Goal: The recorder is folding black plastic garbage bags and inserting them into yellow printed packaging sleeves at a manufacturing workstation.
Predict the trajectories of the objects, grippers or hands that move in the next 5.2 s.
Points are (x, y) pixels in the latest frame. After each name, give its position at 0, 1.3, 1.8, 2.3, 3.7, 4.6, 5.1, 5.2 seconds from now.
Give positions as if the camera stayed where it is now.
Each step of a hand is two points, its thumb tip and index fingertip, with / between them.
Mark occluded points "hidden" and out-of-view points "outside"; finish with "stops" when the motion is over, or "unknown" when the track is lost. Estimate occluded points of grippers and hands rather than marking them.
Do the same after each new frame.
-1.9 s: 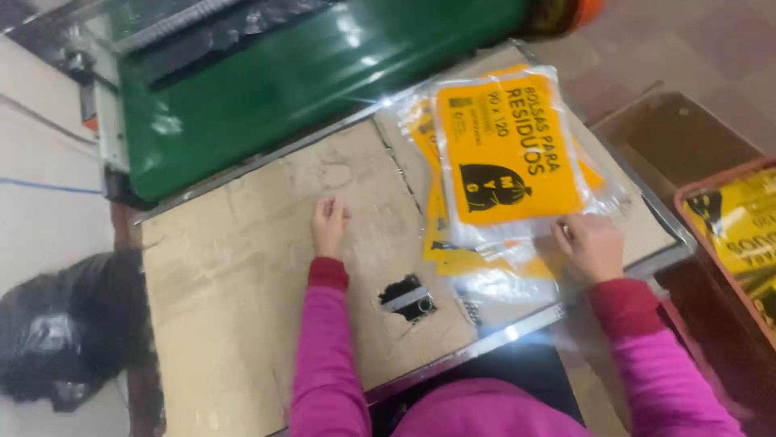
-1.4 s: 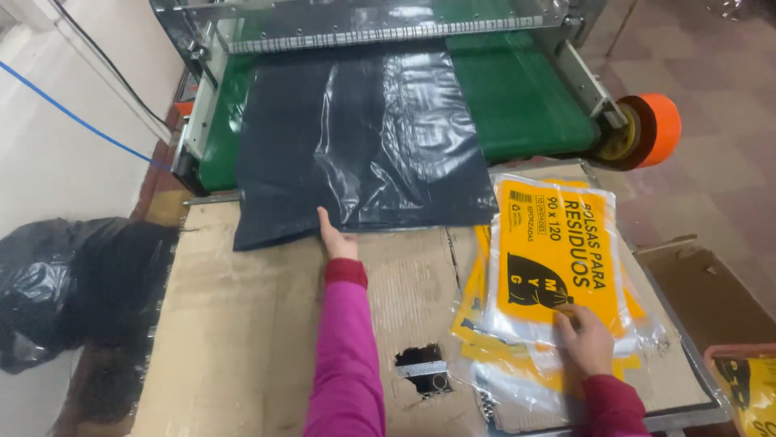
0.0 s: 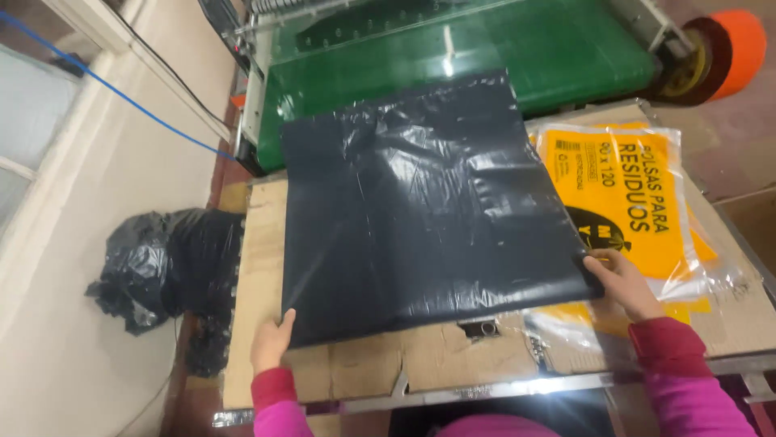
stack of black garbage bags: (424, 212) (420, 245) (409, 225) (435, 251) (468, 275) (529, 283) (532, 298) (550, 305)
left hand: (291, 303)/(275, 311) (370, 183)/(372, 177) (254, 199)/(275, 202) (290, 210)/(286, 199) (338, 354)/(336, 346) (426, 269)/(415, 274) (498, 233)/(488, 227) (521, 231)/(515, 227)
right hand: (585, 257)/(586, 250) (505, 130)/(516, 131) (542, 196)/(530, 184) (528, 167)/(531, 159) (408, 354)/(403, 305) (492, 358)/(481, 360) (585, 261)/(611, 237) (575, 273)/(587, 247)

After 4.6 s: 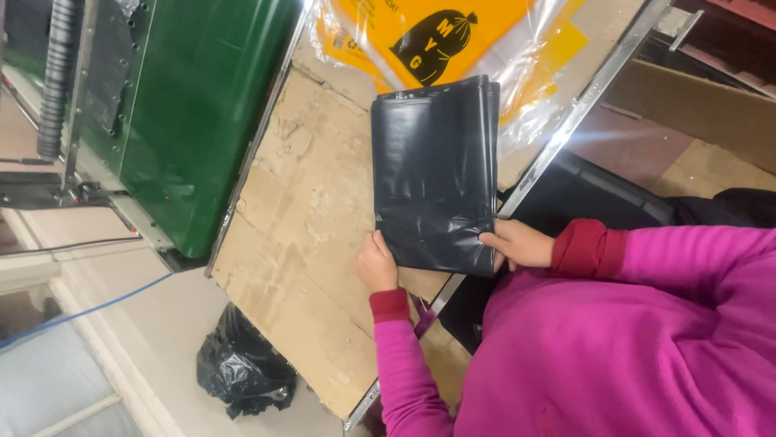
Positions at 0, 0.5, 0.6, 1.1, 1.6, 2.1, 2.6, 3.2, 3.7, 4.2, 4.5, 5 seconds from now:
stack of black garbage bags: (434, 176) (442, 193) (456, 188) (471, 203) (467, 187) (384, 99) (480, 179) (397, 242) (405, 273) (487, 314) (431, 278) (521, 250)
yellow printed packaging sleeve: (430, 30) (430, 30) (430, 30) outside (376, 114) (304, 207) (302, 240) (282, 251) (300, 234) (415, 258) (371, 229) (442, 251)
left hand: (379, 232)/(381, 241) (388, 154)/(379, 156) (394, 137)/(390, 138) (439, 93)/(436, 90) (388, 196)/(382, 192) (366, 252)/(364, 251) (365, 260)/(365, 259) (347, 297)/(342, 299) (349, 314)/(351, 311) (470, 364)/(467, 373) (441, 335)/(441, 347) (520, 352)/(514, 353)
right hand: (485, 242)/(483, 247) (445, 117)/(443, 72) (457, 126)/(446, 91) (487, 154)/(482, 146) (486, 126)/(478, 120) (425, 90)/(419, 75) (534, 123)/(538, 132) (442, 227)/(436, 219) (363, 201)/(368, 198) (506, 249)/(510, 250) (479, 217)/(485, 224) (496, 263)/(498, 292)

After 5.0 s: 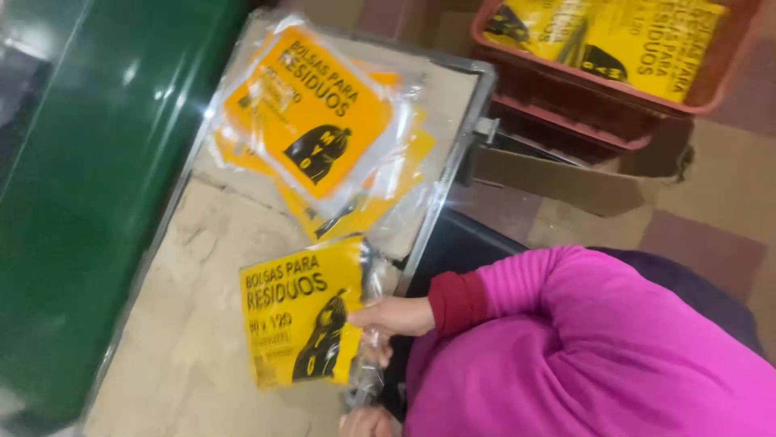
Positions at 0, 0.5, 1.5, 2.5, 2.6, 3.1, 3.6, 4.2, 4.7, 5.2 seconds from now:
stack of black garbage bags: (370, 303) (585, 35) hidden hidden hidden hidden hidden hidden hidden hidden
yellow printed packaging sleeve: (306, 313) (659, 5) hidden (535, 52) stops
stack of black garbage bags: hidden hidden hidden (27, 189) (27, 189) (76, 272) (243, 361) (198, 301) (203, 302) (254, 314)
left hand: (383, 409)/(378, 412) (387, 356)/(383, 361) (267, 267)/(269, 270) (139, 234)/(151, 223) (139, 240)/(150, 227) (130, 352)/(120, 341) unknown
right hand: (350, 317)/(354, 345) outside/(687, 12) (332, 200)/(326, 187) (305, 183)/(290, 177) (305, 184)/(291, 177) (311, 182)/(291, 173) (406, 231)/(404, 227) (344, 181)/(348, 178) (380, 171)/(385, 166) (313, 171)/(323, 161)

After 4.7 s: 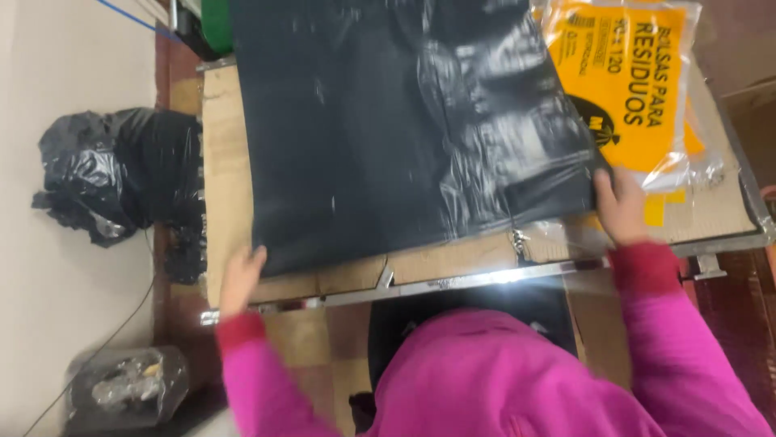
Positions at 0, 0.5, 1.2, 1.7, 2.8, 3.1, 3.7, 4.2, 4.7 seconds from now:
stack of black garbage bags: (406, 121) (405, 168) (415, 159) (388, 157) (359, 192) (379, 200) (447, 194) (484, 248) (525, 201)
left hand: (265, 255)/(262, 261) (261, 176)/(254, 178) (368, 118)/(364, 105) (232, 141)/(261, 143) (286, 279)/(285, 264) (403, 188)/(391, 162) (343, 282)/(342, 267) (394, 210)/(409, 246) (424, 198)/(408, 199)
right hand: (592, 185)/(594, 186) (544, 128)/(553, 129) (499, 43)/(517, 38) (543, 112)/(531, 109) (545, 222)/(539, 207) (406, 177)/(405, 151) (429, 259)/(418, 224) (462, 289)/(450, 288) (512, 272)/(508, 263)

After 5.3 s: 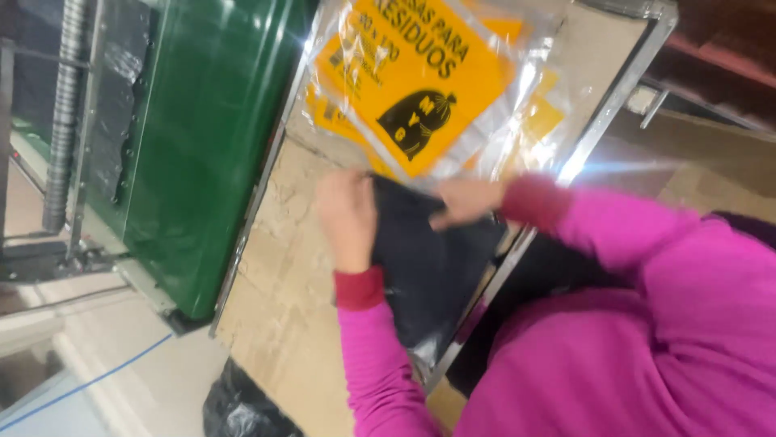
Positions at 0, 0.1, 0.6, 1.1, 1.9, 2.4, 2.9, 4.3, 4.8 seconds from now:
stack of black garbage bags: (430, 261) (442, 281) (448, 278) (436, 258) (477, 261) (396, 332) (408, 331) (434, 316) outside
yellow printed packaging sleeve: (412, 75) (407, 75) (411, 80) (334, 232) (287, 290) (271, 291) (286, 297) (383, 341) outside
left hand: (373, 182)/(367, 174) (413, 167)/(415, 155) (413, 145)/(409, 141) (348, 306)/(347, 298) (356, 297)/(345, 301) (323, 344)/(313, 344) (345, 368)/(326, 359) (464, 431)/(459, 425) unknown
right hand: (432, 224)/(429, 207) (443, 239)/(439, 226) (449, 244)/(448, 237) (439, 209)/(435, 200) (522, 228)/(517, 216) (469, 349)/(470, 354) (364, 258)/(372, 257) (420, 354)/(436, 375) outside

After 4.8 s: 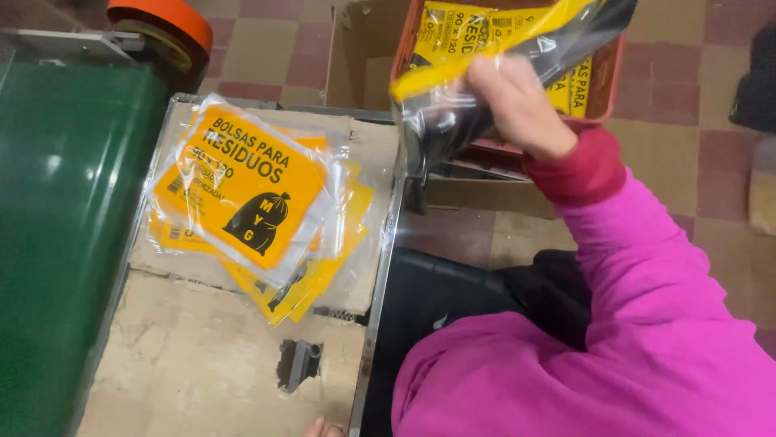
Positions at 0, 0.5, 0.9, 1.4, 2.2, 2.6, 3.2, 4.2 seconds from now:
yellow printed packaging sleeve: (515, 61) (453, 81) (453, 81) (453, 81) (453, 81) hidden hidden hidden
stack of black garbage bags: hidden hidden hidden outside outside outside (176, 396) (249, 379)
right hand: (476, 68)/(462, 92) (378, 209)/(386, 212) (288, 272)/(274, 257) (285, 277)/(266, 263) (285, 272)/(262, 256) (339, 314)/(330, 303) (279, 235)/(282, 228) (179, 236)/(162, 210)

